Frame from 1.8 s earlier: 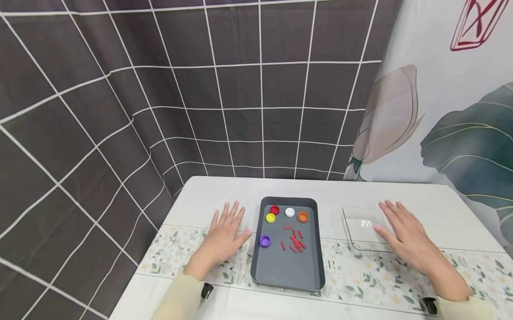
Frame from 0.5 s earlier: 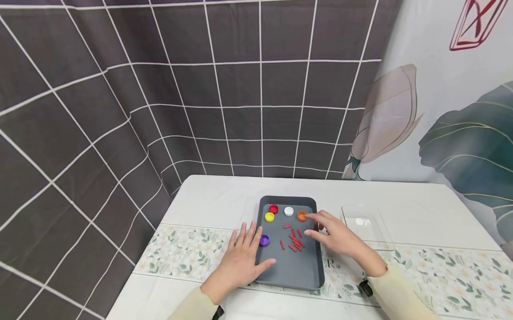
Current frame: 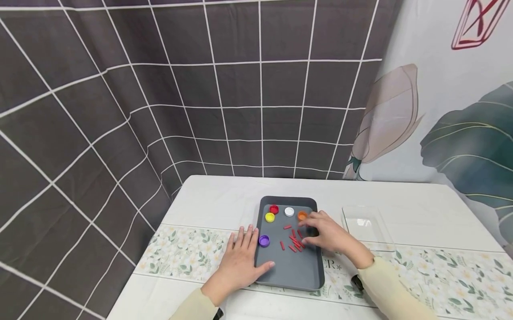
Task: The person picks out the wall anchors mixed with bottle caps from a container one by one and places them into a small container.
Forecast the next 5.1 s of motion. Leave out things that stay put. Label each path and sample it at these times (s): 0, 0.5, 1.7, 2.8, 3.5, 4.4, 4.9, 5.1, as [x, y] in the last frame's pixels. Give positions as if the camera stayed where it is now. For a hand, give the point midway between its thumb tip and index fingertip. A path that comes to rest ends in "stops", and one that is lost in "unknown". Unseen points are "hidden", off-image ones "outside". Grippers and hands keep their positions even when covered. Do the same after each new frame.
red wall anchor: [300, 234] [300, 234] [299, 234] [323, 220] [358, 217] [352, 227] hidden hidden
right hand: [304, 236] [303, 238] [304, 238] [328, 224] [365, 221] [364, 220] [327, 229] [319, 232]

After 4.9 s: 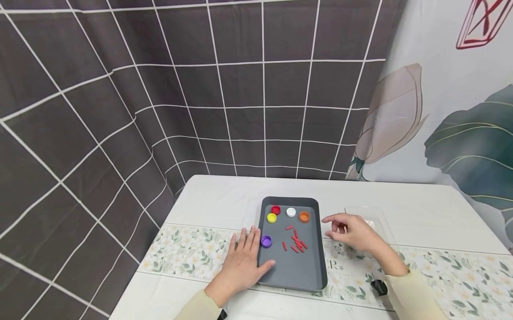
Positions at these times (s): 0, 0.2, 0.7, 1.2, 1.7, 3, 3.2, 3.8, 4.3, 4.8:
red wall anchor: [304, 244] [304, 244] [304, 244] [304, 244] [304, 245] [307, 241] [308, 236] [340, 223] [363, 221] [363, 218]
right hand: [329, 230] [321, 233] [313, 239] [310, 245] [307, 249] [312, 246] [313, 239] [345, 227] [368, 224] [370, 220]

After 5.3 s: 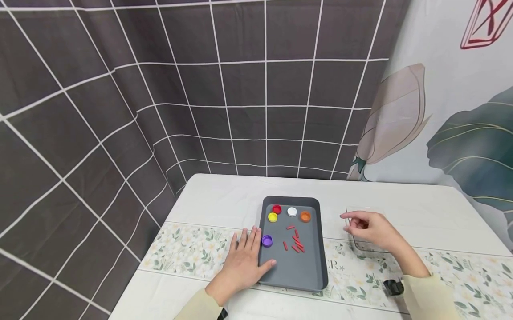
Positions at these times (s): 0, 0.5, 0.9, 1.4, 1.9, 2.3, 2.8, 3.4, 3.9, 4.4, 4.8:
red wall anchor: [297, 234] [297, 234] [297, 234] [297, 234] [297, 234] [297, 234] [297, 233] [306, 226] [332, 221] [358, 218] [370, 218]
right hand: [348, 225] [320, 230] [310, 231] [303, 236] [301, 236] [301, 237] [301, 237] [310, 230] [337, 224] [365, 221] [376, 221]

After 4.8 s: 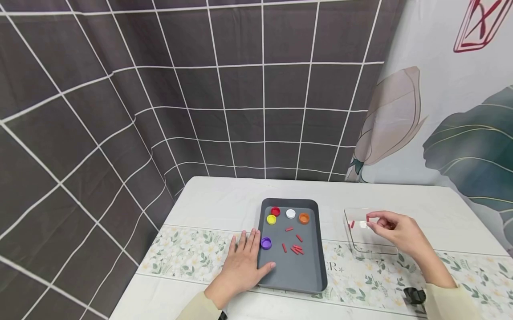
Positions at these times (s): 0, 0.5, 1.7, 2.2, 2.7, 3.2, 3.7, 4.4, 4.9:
red wall anchor: [368, 219] [359, 240] hidden hidden hidden hidden hidden hidden hidden
right hand: [374, 222] [370, 220] [310, 235] [308, 236] [303, 237] stops

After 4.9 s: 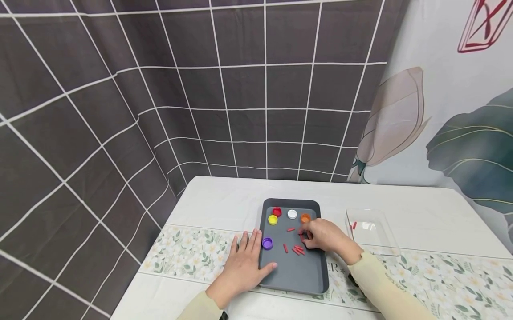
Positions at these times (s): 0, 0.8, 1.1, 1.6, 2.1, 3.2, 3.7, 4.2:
red wall anchor: [301, 237] [310, 226] [324, 224] [345, 222] [360, 222] hidden [359, 227] [359, 227]
right hand: [306, 241] [316, 230] [330, 227] [350, 225] [366, 225] [350, 227] [318, 237] [308, 245]

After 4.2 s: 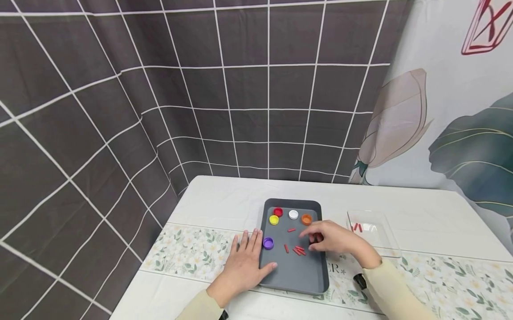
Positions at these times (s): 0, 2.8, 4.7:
red wall anchor: [301, 248] [303, 245] [359, 223]
right hand: [309, 246] [307, 248] [365, 227]

